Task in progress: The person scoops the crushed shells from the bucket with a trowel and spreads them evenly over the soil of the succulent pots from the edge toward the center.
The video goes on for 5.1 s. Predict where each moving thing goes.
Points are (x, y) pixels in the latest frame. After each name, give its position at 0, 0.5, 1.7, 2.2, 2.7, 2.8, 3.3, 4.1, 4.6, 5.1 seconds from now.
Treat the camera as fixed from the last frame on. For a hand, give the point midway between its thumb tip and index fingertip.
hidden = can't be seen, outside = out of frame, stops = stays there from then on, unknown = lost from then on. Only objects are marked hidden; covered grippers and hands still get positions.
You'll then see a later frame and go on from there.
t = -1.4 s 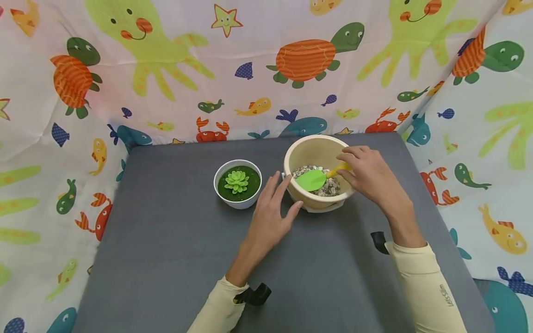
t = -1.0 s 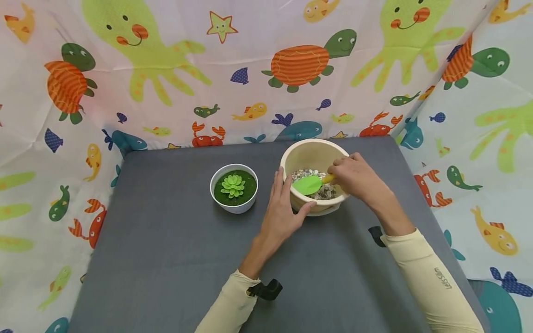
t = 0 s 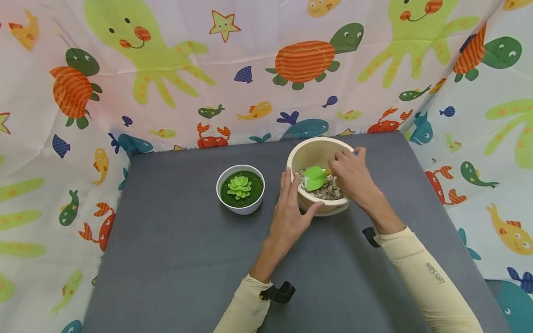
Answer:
green trowel with yellow handle: (326, 173) (332, 174) (305, 163) (259, 177) (249, 174) (249, 175) (289, 155) (356, 165) (346, 168) (334, 181)
left hand: (311, 189) (311, 189) (229, 192) (234, 193) (234, 193) (233, 194) (239, 199) (261, 190) (307, 189) (306, 189)
right hand: (337, 169) (344, 171) (319, 162) (271, 172) (258, 172) (258, 173) (301, 157) (367, 165) (352, 171) (340, 180)

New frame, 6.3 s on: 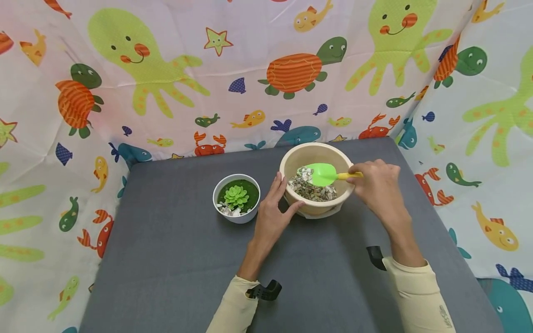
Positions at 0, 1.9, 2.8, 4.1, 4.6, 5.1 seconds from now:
green trowel with yellow handle: (337, 177) (244, 186) (331, 159) (332, 171) (321, 184) (325, 180)
left hand: (296, 190) (231, 202) (242, 200) (296, 192) stops
right hand: (348, 178) (255, 186) (341, 161) (340, 175) (327, 181) (339, 179)

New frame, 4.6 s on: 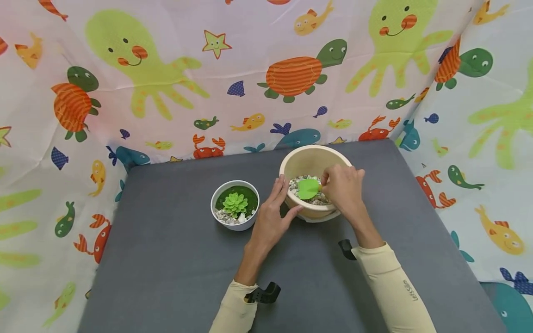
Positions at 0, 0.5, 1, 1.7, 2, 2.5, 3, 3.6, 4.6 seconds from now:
green trowel with yellow handle: (321, 187) (325, 183) (338, 179) (322, 178) (294, 183) (259, 195) (250, 196) (245, 192) (346, 167)
left hand: (297, 194) (295, 195) (295, 195) (260, 192) (230, 197) (230, 209) (229, 210) (229, 210) (232, 218)
right hand: (327, 184) (339, 181) (354, 178) (335, 178) (311, 181) (275, 190) (261, 195) (254, 190) (356, 168)

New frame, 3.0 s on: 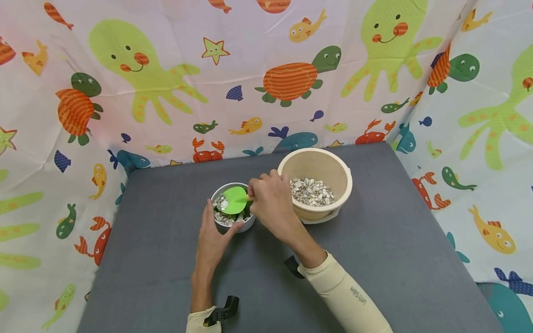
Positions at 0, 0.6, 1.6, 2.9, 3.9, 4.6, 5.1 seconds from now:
green trowel with yellow handle: (247, 197) (243, 193) (340, 167) (318, 185) (337, 182) (316, 179) (285, 186)
left hand: (228, 211) (227, 211) (230, 219) (295, 195) (295, 196) (256, 201) (231, 211)
right hand: (258, 195) (251, 191) (350, 169) (329, 180) (352, 179) (334, 178) (300, 182)

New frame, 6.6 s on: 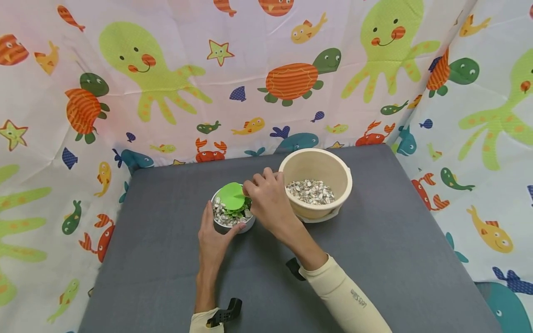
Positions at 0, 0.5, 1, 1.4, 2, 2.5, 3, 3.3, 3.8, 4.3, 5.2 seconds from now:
green trowel with yellow handle: (244, 193) (253, 182) (313, 162) (335, 175) (322, 179) (321, 184) (324, 185) (324, 186) (319, 189) (323, 184) (339, 179)
left hand: (228, 212) (230, 214) (234, 214) (272, 195) (296, 195) stops
right hand: (253, 190) (265, 182) (326, 164) (342, 172) (328, 179) (329, 182) (330, 183) (330, 182) (329, 181) (337, 178) (356, 173)

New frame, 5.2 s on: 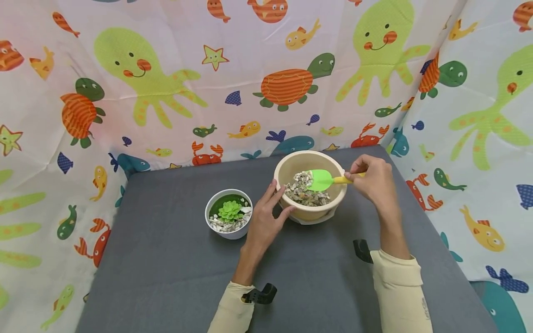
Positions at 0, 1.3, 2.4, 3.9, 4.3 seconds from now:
green trowel with yellow handle: (333, 180) (267, 191) (242, 202) (312, 165) (324, 169)
left hand: (291, 197) (223, 212) (223, 217) (229, 231) (232, 221)
right hand: (349, 174) (283, 184) (251, 198) (325, 166) (336, 168)

